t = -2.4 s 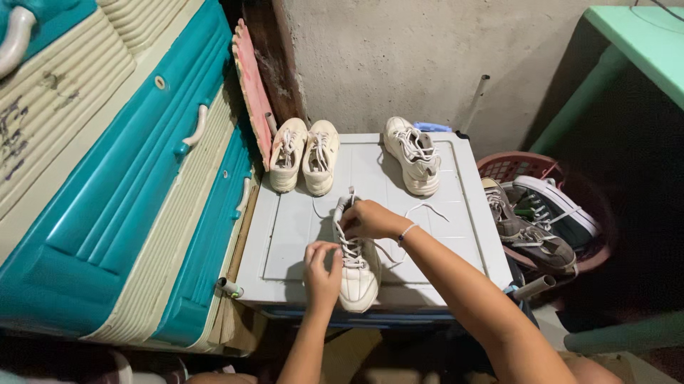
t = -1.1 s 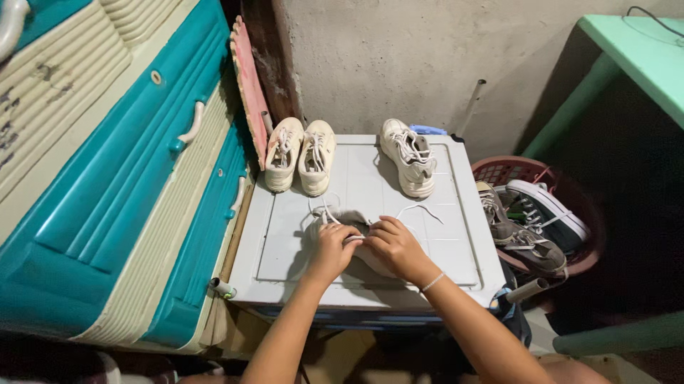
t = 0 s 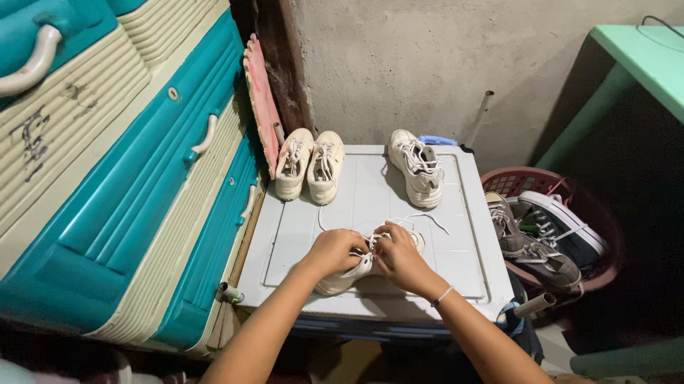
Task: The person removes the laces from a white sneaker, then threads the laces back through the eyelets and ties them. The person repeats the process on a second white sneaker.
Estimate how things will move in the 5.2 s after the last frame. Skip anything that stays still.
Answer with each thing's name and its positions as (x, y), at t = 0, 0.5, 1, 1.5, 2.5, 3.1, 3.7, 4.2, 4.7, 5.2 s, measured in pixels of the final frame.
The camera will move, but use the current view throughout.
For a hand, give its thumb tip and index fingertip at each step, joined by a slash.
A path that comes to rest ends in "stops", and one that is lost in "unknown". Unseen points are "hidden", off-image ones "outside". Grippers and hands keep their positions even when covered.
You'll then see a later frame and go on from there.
white shoelace: (373, 246) (375, 246) (374, 243) (381, 248) (374, 243) (369, 243) (374, 242) (373, 251) (373, 251) (388, 244)
left hand: (361, 261)/(366, 253) (362, 259)/(364, 255) (358, 258)/(363, 258) (359, 262)/(365, 260) (358, 258)/(365, 256) (359, 261)/(362, 256) (359, 262)/(364, 259) (357, 259)/(364, 258) (354, 265)/(361, 262) (355, 246)/(359, 224)
right hand: (377, 257)/(378, 251) (382, 261)/(379, 255) (379, 261)/(375, 249) (385, 267)/(392, 248) (385, 265)/(374, 256) (375, 265)/(369, 253) (381, 261)/(376, 253) (379, 259)/(376, 253) (377, 254)/(375, 248) (399, 228)/(395, 225)

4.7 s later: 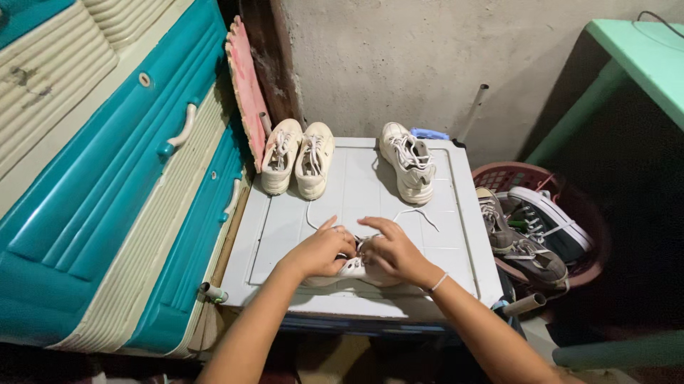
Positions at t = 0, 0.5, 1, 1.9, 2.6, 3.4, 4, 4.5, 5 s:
white sneaker: (356, 266) (369, 261) (360, 256) (358, 258) (357, 256) (352, 257) (355, 257) (353, 254) (356, 245)
white shoelace: (363, 251) (379, 244) (384, 235) (410, 234) (371, 245) (364, 247) (363, 244) (360, 240) (359, 212)
left hand: (344, 265)/(351, 262) (345, 245)/(349, 222) (352, 229)/(361, 232) (367, 239)/(363, 235) (367, 235)/(362, 231) (361, 234)/(363, 232) (361, 238)/(364, 232) (354, 229)/(358, 229) (344, 145)/(350, 144)
right hand: (368, 254)/(365, 247) (390, 228)/(387, 224) (481, 208)/(464, 201) (605, 198)/(619, 197) (390, 242)/(387, 235) (372, 246)/(375, 244) (369, 243)/(369, 236) (350, 255)/(378, 212) (370, 271)/(389, 240)

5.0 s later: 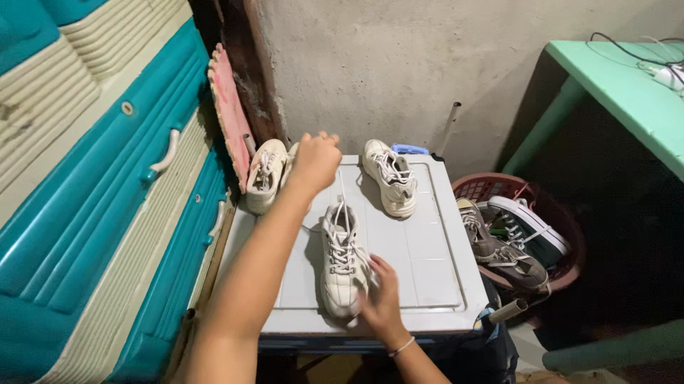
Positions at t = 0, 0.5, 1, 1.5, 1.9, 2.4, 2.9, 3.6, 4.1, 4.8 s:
white sneaker: (342, 262) (345, 256) (344, 262) (346, 262) (344, 261) (341, 282) (341, 282) (340, 280) (334, 280) (340, 279)
white shoelace: (343, 229) (346, 207) (343, 246) (343, 249) (342, 247) (337, 263) (336, 263) (336, 266) (331, 263) (345, 288)
left hand: (326, 164)/(332, 164) (322, 55)/(322, 48) (342, 225)/(344, 222) (338, 220)/(344, 221) (335, 231)/(336, 229) (334, 254)/(327, 243) (334, 250)/(330, 241) (327, 244)/(326, 233) (333, 295)/(325, 249) (341, 296)/(329, 249)
right hand: (357, 288)/(374, 256) (342, 301)/(348, 282) (332, 309)/(346, 281) (333, 310)/(345, 280) (338, 315)/(342, 286) (349, 257)/(352, 242) (345, 258)/(343, 246) (346, 256)/(350, 236) (335, 276)/(334, 269) (393, 350)/(393, 334)

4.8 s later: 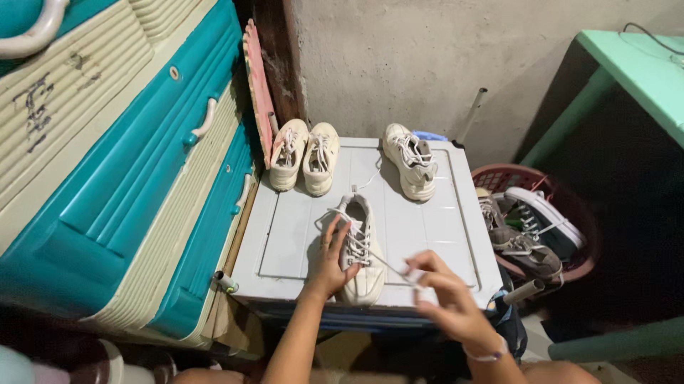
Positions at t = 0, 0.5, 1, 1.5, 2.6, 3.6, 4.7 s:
white shoelace: (370, 252) (389, 256) (367, 246) (368, 241) (373, 236) (355, 228) (362, 237)
left hand: (358, 268)/(350, 223) (361, 265)/(361, 238) (360, 252)/(357, 247) (380, 266)/(373, 261) (372, 238)/(369, 232) (300, 189)/(304, 184) (359, 240)/(359, 238)
right hand: (414, 309)/(414, 297) (514, 251)/(504, 253) (371, 227)/(366, 218) (372, 223)/(371, 217) (372, 227)/(373, 220) (374, 232)/(367, 229) (364, 228)/(366, 218)

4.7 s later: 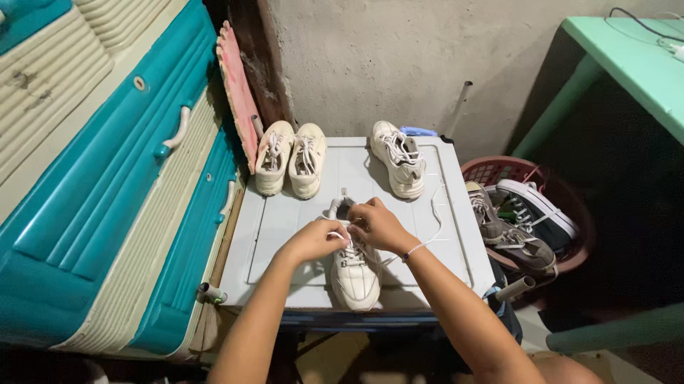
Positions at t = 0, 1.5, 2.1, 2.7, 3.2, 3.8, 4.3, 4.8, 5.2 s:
white shoelace: (348, 241) (348, 243) (343, 242) (343, 242) (354, 246) (367, 234) (376, 228) (378, 232) (379, 233)
left hand: (345, 244)/(345, 242) (341, 245)/(340, 243) (341, 250)/(342, 240) (342, 251)/(343, 243) (344, 244)/(340, 236) (344, 221)/(346, 221) (335, 217)/(336, 221) (353, 230)/(351, 224) (351, 228)/(354, 218)
right hand: (350, 231)/(351, 221) (349, 230)/(353, 221) (352, 246)/(356, 239) (348, 240)/(357, 229) (358, 239)/(360, 233) (419, 186)/(419, 190) (548, 130)/(545, 134) (600, 114)/(599, 132) (584, 147)/(586, 149)

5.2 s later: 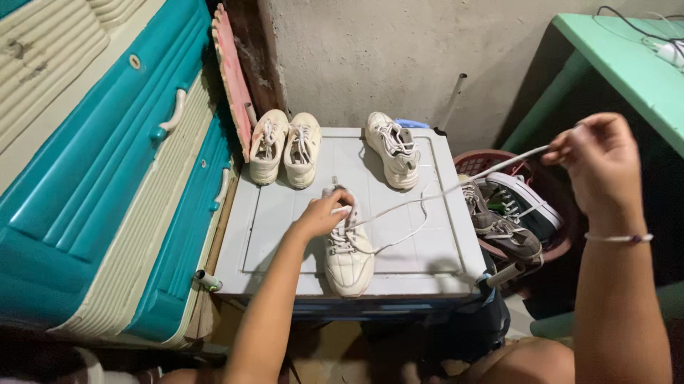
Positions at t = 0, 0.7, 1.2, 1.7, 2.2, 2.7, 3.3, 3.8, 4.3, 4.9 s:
white shoelace: (376, 217) (381, 224) (362, 234) (360, 234) (355, 229) (348, 219) (345, 191) (362, 243) (374, 222) (341, 232)
left hand: (347, 213)/(350, 203) (348, 223)/(350, 217) (347, 222)/(349, 215) (347, 222)/(349, 215) (346, 225)/(349, 217) (331, 185)/(332, 185) (294, 18)/(298, 10) (341, 221)/(340, 215) (338, 226)/(335, 222) (339, 222)/(341, 209)
right hand: (576, 130)/(578, 131) (561, 198)/(556, 198) (417, 224)/(401, 209) (364, 225)/(365, 226) (359, 225)/(363, 223) (372, 233)/(351, 207) (381, 221)/(365, 194) (426, 205)/(438, 200) (535, 131)/(534, 118) (331, 213)/(323, 208)

